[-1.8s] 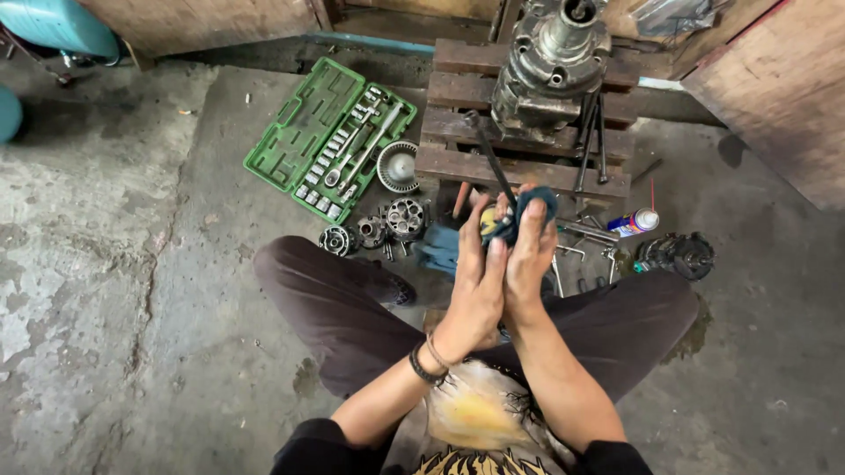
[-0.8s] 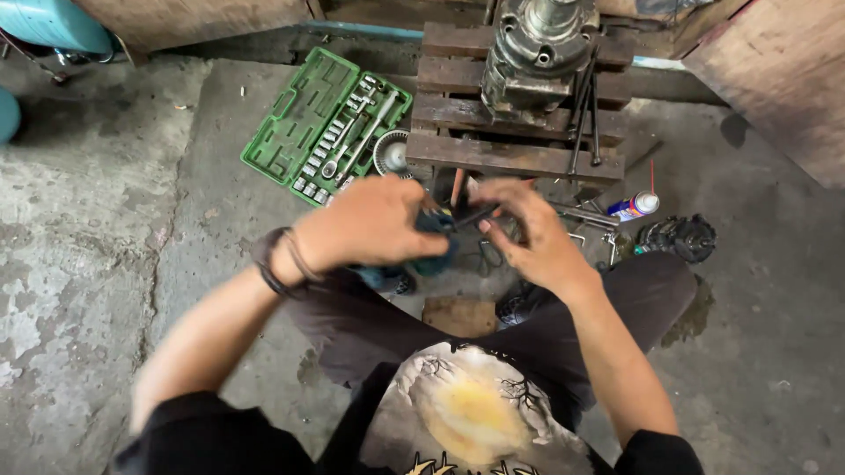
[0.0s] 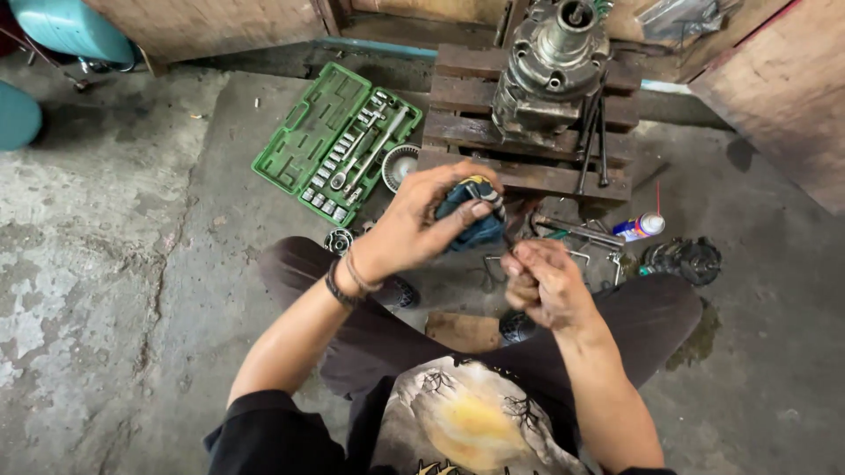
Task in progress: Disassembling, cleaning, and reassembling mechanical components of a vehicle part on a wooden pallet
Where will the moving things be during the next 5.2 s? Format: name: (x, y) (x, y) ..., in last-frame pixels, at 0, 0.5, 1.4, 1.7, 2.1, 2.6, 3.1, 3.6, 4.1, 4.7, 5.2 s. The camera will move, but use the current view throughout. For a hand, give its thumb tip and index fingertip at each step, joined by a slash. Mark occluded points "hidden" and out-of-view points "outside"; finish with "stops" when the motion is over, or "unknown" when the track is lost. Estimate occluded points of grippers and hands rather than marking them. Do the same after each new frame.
blue rag with yellow print: (470, 215) (470, 234) (465, 220) (471, 221) (475, 213) (418, 207) (446, 126) (461, 84) (459, 94) (433, 81) (433, 81)
long black bolt: (502, 231) (523, 231) (492, 200) (505, 208) (514, 207) (624, 159) (619, 198) (609, 208) (586, 204) (533, 211) (532, 200)
left hand: (489, 211)/(501, 181) (472, 224)/(486, 176) (458, 188)/(477, 177) (467, 191)/(478, 174) (470, 187)/(482, 173) (370, 120)/(397, 120) unknown
right hand: (520, 246)/(523, 270) (527, 232)/(523, 224) (503, 219)/(505, 210) (503, 210)/(503, 189) (516, 210)/(513, 204) (619, 184)/(605, 181) (613, 222)/(613, 215) (605, 234)/(594, 237) (590, 235)/(570, 213) (550, 254)/(535, 235) (564, 232)/(558, 228)

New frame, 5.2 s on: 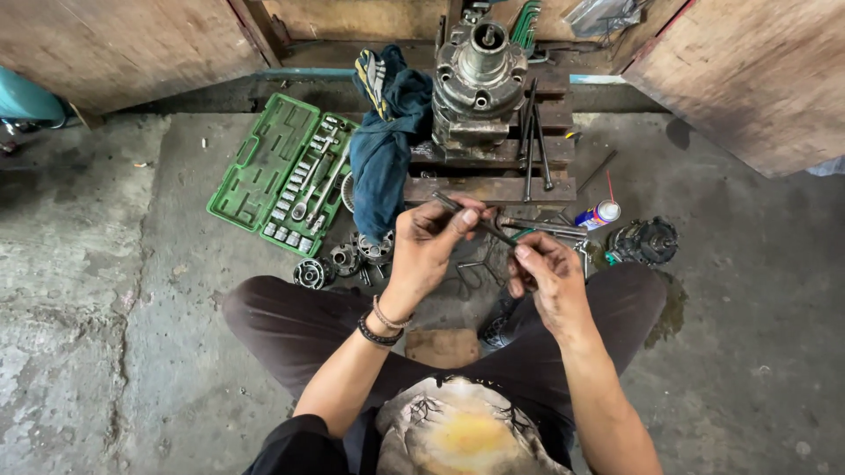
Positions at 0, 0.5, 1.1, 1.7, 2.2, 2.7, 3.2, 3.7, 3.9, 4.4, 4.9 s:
long black bolt: (486, 224) (503, 194) (486, 75) (477, 84) (468, 97) stops
left hand: (476, 211)/(481, 206) (460, 192)/(475, 178) (421, 162)/(407, 135) (493, 137)/(456, 28) (486, 141)/(457, 45) (487, 138)/(457, 43) (488, 134)/(462, 40) (492, 133)/(458, 38) (492, 133)/(457, 40) (445, 149)/(401, 83) (402, 150)/(395, 117)
right hand: (521, 251)/(516, 247) (555, 193)/(560, 180) (532, 39)/(519, 12) (498, 73)/(500, 61) (492, 88)/(483, 77) (477, 85)/(494, 83) (489, 82)/(495, 75) (509, 84)/(496, 62) (546, 86)/(537, 62) (608, 209)/(606, 191) (573, 216)/(574, 216)

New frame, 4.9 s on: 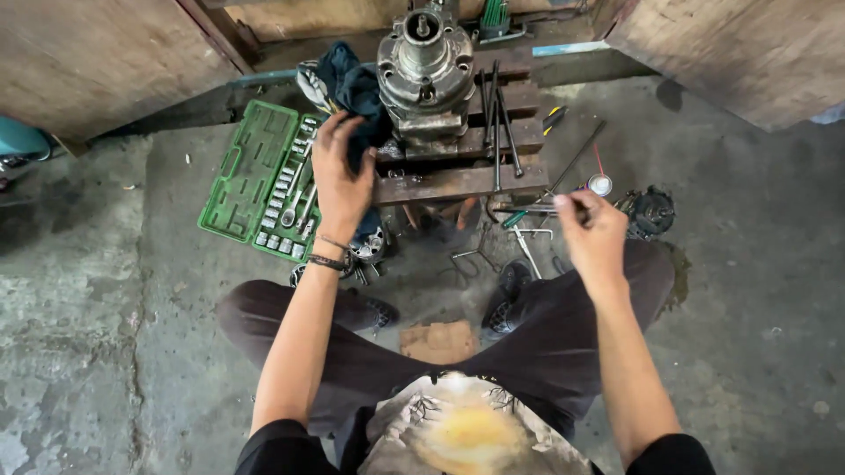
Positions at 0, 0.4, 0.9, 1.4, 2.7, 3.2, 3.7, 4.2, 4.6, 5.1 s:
blue rag with yellow print: (357, 112) (357, 112) (357, 112) (357, 112) (321, 160) (366, 146) (380, 162) (385, 159) (383, 157) (379, 150)
long black bolt: (496, 145) (487, 138) (501, 159) (509, 179) (431, 156) (361, 124) (387, 153) (393, 157) (393, 146) (382, 143)
left hand: (376, 152)/(363, 120) (346, 140)/(323, 110) (336, 143)/(315, 119) (330, 138)/(297, 114) (255, 103)/(268, 95) (332, 133)/(322, 90) (351, 125)/(329, 102) (346, 114)/(334, 91) (345, 107)/(330, 97) (343, 107)/(327, 84)
right hand: (559, 201)/(561, 200) (481, 183)/(500, 195) (513, 192)/(509, 204) (540, 216)/(530, 230) (472, 218)/(461, 213) (411, 166)/(401, 184) (425, 193)/(424, 213) (426, 185)/(439, 206) (416, 183)/(428, 207) (410, 177)/(416, 208)

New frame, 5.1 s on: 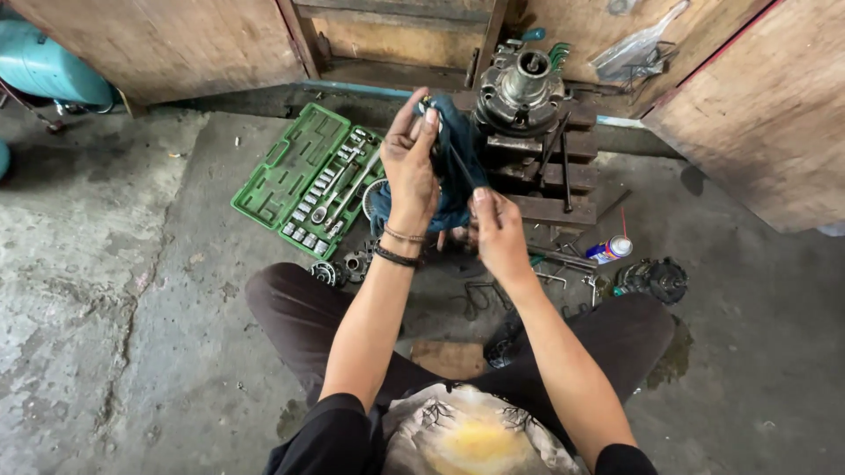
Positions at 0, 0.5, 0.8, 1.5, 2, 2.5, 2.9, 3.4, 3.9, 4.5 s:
blue rag with yellow print: (453, 161) (456, 160) (428, 163) (450, 143) (400, 191) (407, 195) (419, 189) (447, 192) (434, 180) (465, 199)
long black bolt: (456, 156) (453, 157) (445, 185) (437, 127) (446, 121) (476, 127) (492, 131) (541, 124) (506, 144) (462, 141)
left hand: (430, 117)/(418, 95) (424, 114)/(417, 96) (388, 100)/(384, 77) (423, 119)/(420, 96) (456, 149)/(450, 128) (478, 173)/(469, 146) (470, 192)/(473, 170) (432, 171)/(446, 162) (483, 189)/(480, 158) (457, 175)/(463, 155)
right hand: (477, 190)/(476, 219) (475, 189)/(476, 217) (477, 220)/(478, 248) (453, 169)/(450, 201) (459, 177)/(457, 193) (456, 129)/(470, 145) (489, 108)/(486, 137) (587, 90)/(575, 97) (494, 133)/(486, 141) (488, 179)/(485, 173)

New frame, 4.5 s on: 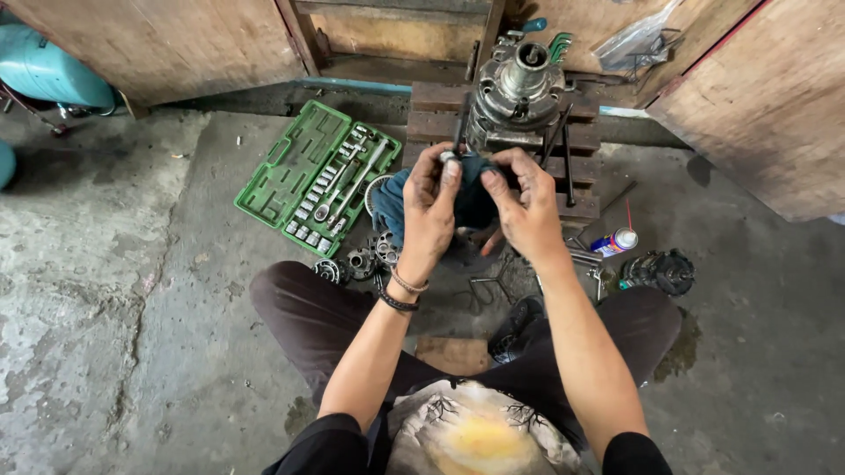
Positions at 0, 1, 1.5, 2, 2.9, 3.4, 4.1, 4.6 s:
blue rag with yellow print: (465, 191) (459, 195) (462, 190) (448, 221) (463, 217) (451, 232) (484, 246) (421, 157)
long black bolt: (461, 132) (422, 137) (426, 185) (430, 173) (389, 161) (425, 181) (315, 207) (369, 184)
left hand: (456, 166)/(462, 146) (418, 162)/(424, 154) (432, 186)/(433, 172) (399, 171)/(408, 168) (380, 155)/(393, 152) (412, 171)/(416, 165) (350, 214)/(351, 203) (404, 152)/(383, 132)
right hand: (487, 170)/(485, 165) (486, 165)/(482, 159) (465, 162)/(485, 133) (442, 172)/(447, 183) (520, 161)/(504, 158) (488, 193)/(480, 156) (553, 152)/(506, 161) (495, 152)/(465, 140)

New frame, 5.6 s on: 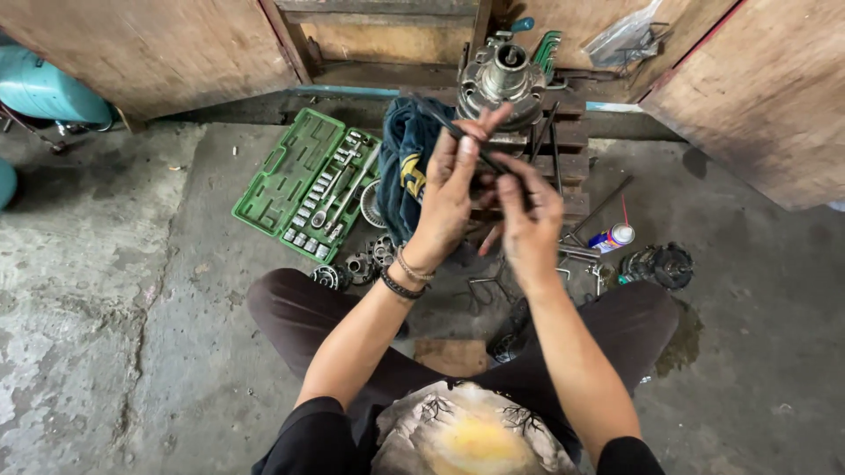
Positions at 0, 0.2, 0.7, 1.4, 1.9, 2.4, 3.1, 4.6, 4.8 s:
long black bolt: (465, 139) (497, 152) (592, 55) (560, 63) (542, 88) (535, 97) (535, 97) hidden hidden
long black bolt: (554, 156) (554, 156) (554, 156) (554, 156) (554, 156) (554, 156) (554, 156) (551, 186) (499, 193)
left hand: (473, 140)/(486, 144) (511, 157)/(520, 149) (502, 144)/(510, 95) (500, 145)/(507, 99) (502, 145)/(509, 99) (551, 144)/(456, 102) (548, 143)/(462, 103) (489, 223)/(490, 195) (505, 233)/(516, 219)
right hand: (500, 178)/(491, 162) (565, 152)/(555, 149) (631, 24)/(633, 9) (577, 27)/(584, 14) (562, 86)/(553, 76) (585, 108)/(554, 46) (563, 119)/(540, 69) (556, 228)/(547, 231) (514, 250)/(508, 242)

